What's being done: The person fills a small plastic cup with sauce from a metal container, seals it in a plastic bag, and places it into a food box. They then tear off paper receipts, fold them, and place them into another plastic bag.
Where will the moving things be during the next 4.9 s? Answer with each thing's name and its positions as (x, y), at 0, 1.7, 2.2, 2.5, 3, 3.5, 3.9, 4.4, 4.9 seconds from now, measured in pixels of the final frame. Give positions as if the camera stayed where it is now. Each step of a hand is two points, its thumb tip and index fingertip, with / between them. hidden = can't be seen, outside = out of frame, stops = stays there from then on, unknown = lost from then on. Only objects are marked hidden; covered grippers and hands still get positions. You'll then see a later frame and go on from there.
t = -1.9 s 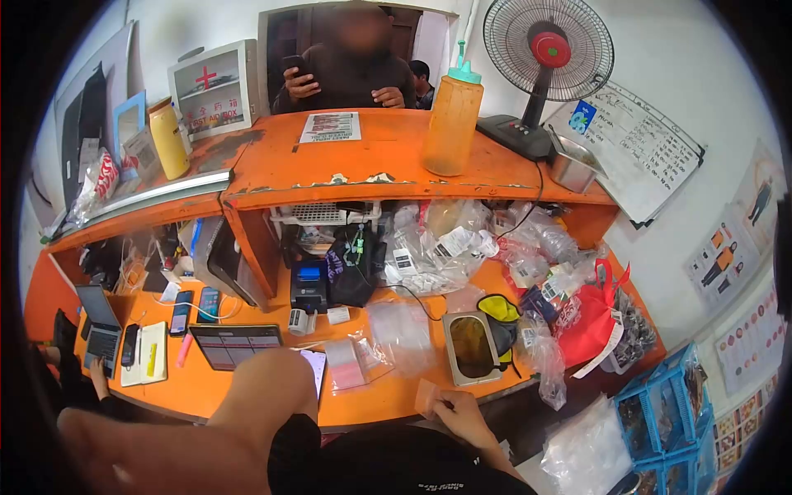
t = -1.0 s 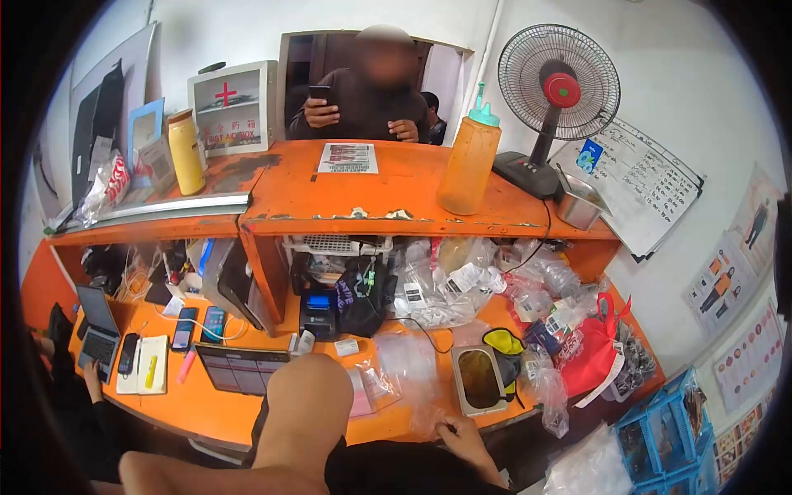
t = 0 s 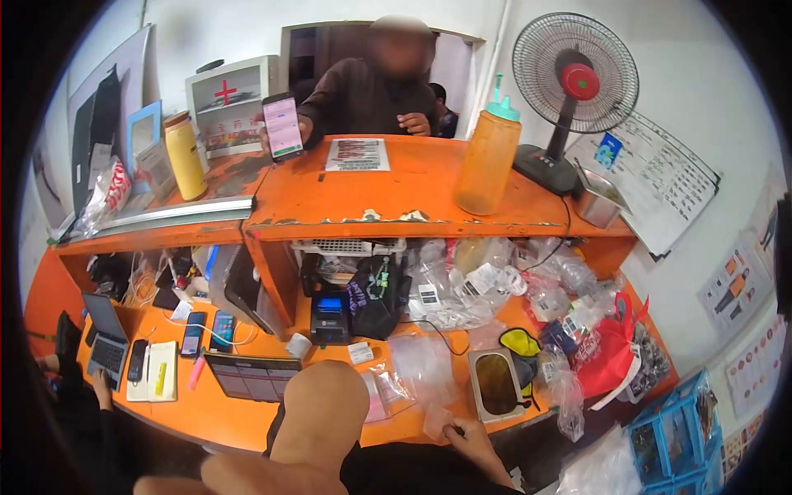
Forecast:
small clear plastic pouch: (437, 423) hidden hidden hidden (500, 387) (497, 352) (498, 349) (486, 352) (483, 352)

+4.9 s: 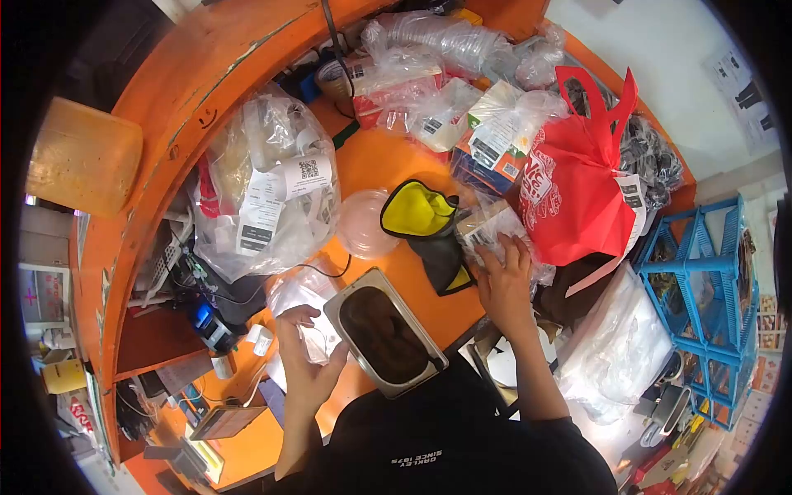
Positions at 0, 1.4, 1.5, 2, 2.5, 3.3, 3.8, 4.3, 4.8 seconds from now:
small clear plastic pouch: (316, 339) (156, 306) (156, 304) (154, 303) (155, 304) (152, 314) (153, 311) (151, 313) (291, 368)
left hand: (342, 344)/(311, 314) (168, 287)/(155, 288) (167, 289)/(156, 291) (165, 286)/(143, 276) (166, 288)/(147, 282) (163, 299)/(145, 299) (163, 302)/(144, 307) (164, 296)/(147, 296) (302, 371)/(271, 351)
right hand: (486, 269)/(483, 245) (423, 124)/(430, 108) (411, 149)/(420, 134) (436, 204)/(457, 179) (518, 120)/(512, 99) (490, 205)/(489, 188) (478, 231)/(482, 209) (479, 266)/(490, 240) (446, 287)/(439, 260)

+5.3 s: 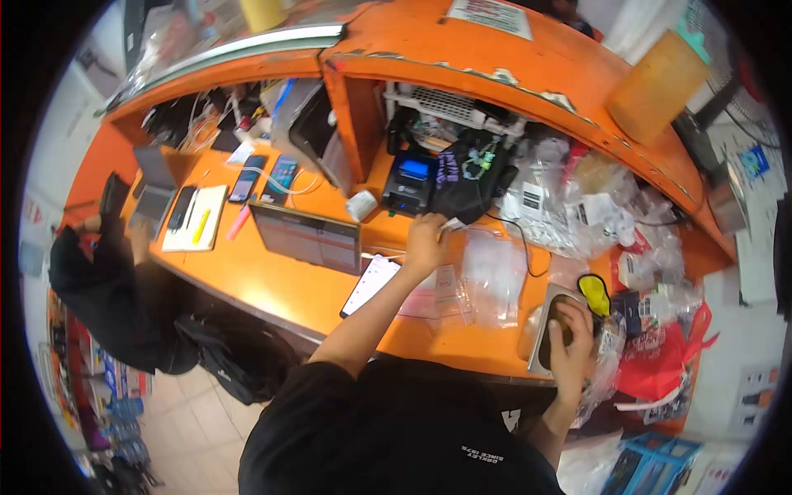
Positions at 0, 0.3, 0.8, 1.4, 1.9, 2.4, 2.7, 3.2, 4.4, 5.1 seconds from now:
short white receipt slip: (450, 224) (485, 251) (510, 289) (498, 314) (497, 315) (487, 315) (492, 314) (515, 323) (472, 335) (481, 236)
long white printed receipt: hidden hidden hidden (411, 205) (489, 277) (510, 290) (498, 289) (489, 268) (500, 290) (453, 265)
white receipt stub: hidden hidden hidden hidden hidden hidden (517, 283) (531, 292) (494, 333) (485, 230)
left hand: (448, 230)/(446, 220) (476, 262)/(481, 249) (441, 234)/(441, 221) (410, 202)/(409, 190) (485, 278)/(493, 260) (489, 289)/(496, 286) (491, 288)/(495, 285) (483, 258)/(484, 253) (498, 262)/(510, 272) (443, 253)/(448, 257)
right hand: (555, 321)/(561, 305) (515, 298)/(518, 283) (517, 289)/(518, 277) (506, 311)/(508, 304) (517, 307)/(509, 293) (516, 313)/(522, 304) (522, 314)/(527, 309) (531, 318)/(531, 314) (494, 329)/(496, 324) (489, 241)/(498, 218)

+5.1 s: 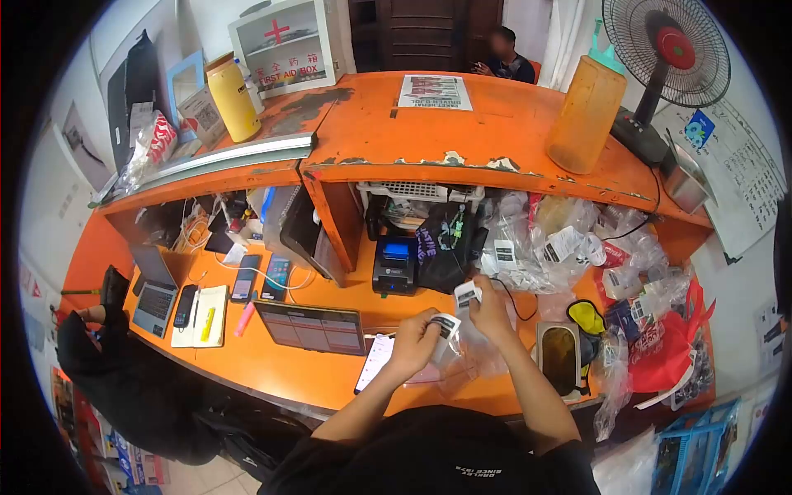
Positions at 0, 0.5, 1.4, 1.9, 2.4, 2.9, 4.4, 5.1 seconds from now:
small clear plastic pouch: hidden hidden hidden hidden hidden hidden (480, 366) (512, 376)
short white receipt slip: (467, 297) (418, 304) stops
long white printed receipt: (444, 329) (459, 337) (485, 373) (487, 363) (288, 181) (291, 167) (281, 177) (281, 177)
white receipt stub: (469, 291) (442, 302) stops
left hand: (433, 321)/(439, 323) (454, 331)/(452, 305) (492, 354)/(496, 348) (478, 356)/(481, 341) (269, 163)/(269, 158) (279, 154)/(275, 153) (479, 385)/(459, 346) (509, 384)/(514, 355)
right hand: (473, 301)/(476, 279) (471, 325)/(472, 322) (482, 352)/(469, 347) (502, 347)/(497, 353) (492, 362)/(487, 364) (495, 367)/(492, 367) (499, 370)/(497, 373) (510, 379)/(516, 371)

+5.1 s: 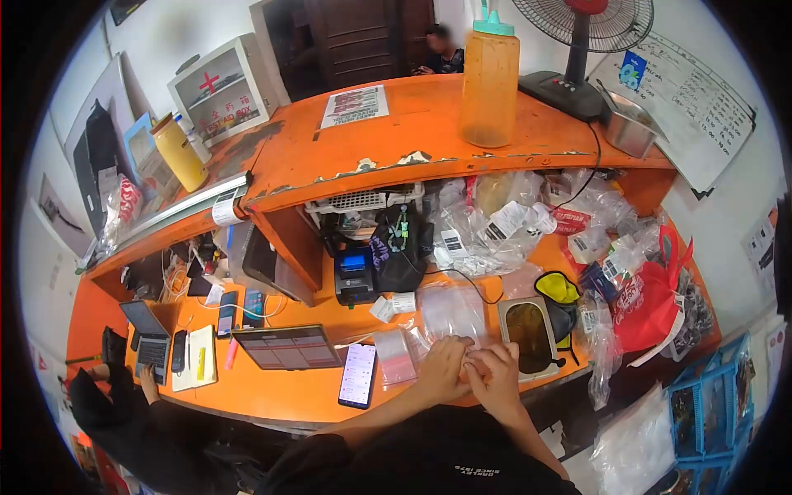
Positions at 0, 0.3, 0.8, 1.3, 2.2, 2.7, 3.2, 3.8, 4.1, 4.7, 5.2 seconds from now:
small clear plastic pouch: (473, 360) (478, 358) (471, 320) (489, 320) (528, 352) (509, 317) (489, 295) (483, 319) (523, 355) (537, 385) (487, 325)
metal sauce container: (528, 337) (528, 337) (528, 337) (526, 338) (564, 374) (555, 352) (532, 332) (540, 328) stops
small black-handled ladle: (549, 359) (549, 359) (549, 359) (546, 355) (555, 397) (550, 372) (545, 358) (550, 355) (545, 361) (550, 374) (559, 345)
left hand: (474, 369)/(470, 339) (483, 370)/(479, 339) (489, 324)/(481, 315) (503, 304)/(505, 304) (546, 352)/(546, 347) (528, 320)/(529, 315) (503, 300)/(502, 291) (499, 331)/(489, 305) (519, 366)/(529, 338) (529, 392)/(548, 367) (506, 335)/(497, 311)
right hand: (470, 363)/(473, 354) (481, 365)/(483, 358) (545, 348)/(550, 343) (561, 363)/(562, 358) (562, 408)/(566, 406) (561, 393)/(563, 394) (556, 378)/(561, 378) (562, 377)/(565, 375) (546, 377)/(557, 377) (541, 380)/(553, 377) (568, 372)/(571, 368)

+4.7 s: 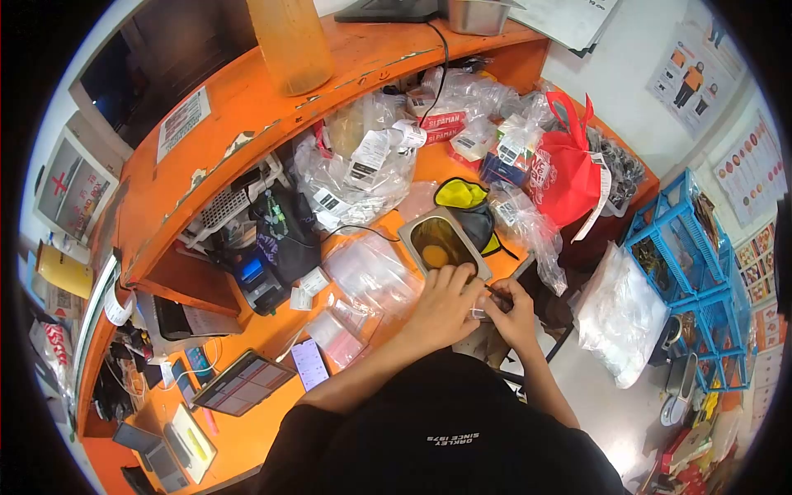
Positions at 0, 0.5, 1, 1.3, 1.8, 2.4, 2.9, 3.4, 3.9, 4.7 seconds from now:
small clear plastic pouch: (478, 306) (394, 269) (410, 253) (418, 253) (420, 251) (420, 251) (416, 253) (387, 260) (384, 258) (409, 245)
small black-handled ladle: (486, 288) (481, 255) (483, 259) (476, 251) (473, 253) (474, 253) (472, 249) (451, 246) (451, 251) (483, 247)
left hand: (473, 316)/(479, 283) (418, 270)/(397, 250) (430, 261)/(413, 240) (434, 256)/(422, 234) (436, 257)/(421, 232) (439, 259)/(422, 239) (433, 258)/(418, 236) (406, 261)/(389, 244) (403, 260)/(386, 242) (425, 251)/(410, 232)
right hand: (482, 296)/(494, 287) (506, 276)/(507, 271) (513, 278)/(515, 273) (511, 269)/(512, 258) (508, 270)/(509, 260) (512, 266)/(512, 258) (502, 269)/(503, 259) (458, 258)/(456, 256) (464, 262)/(465, 260) (513, 263)/(514, 255)

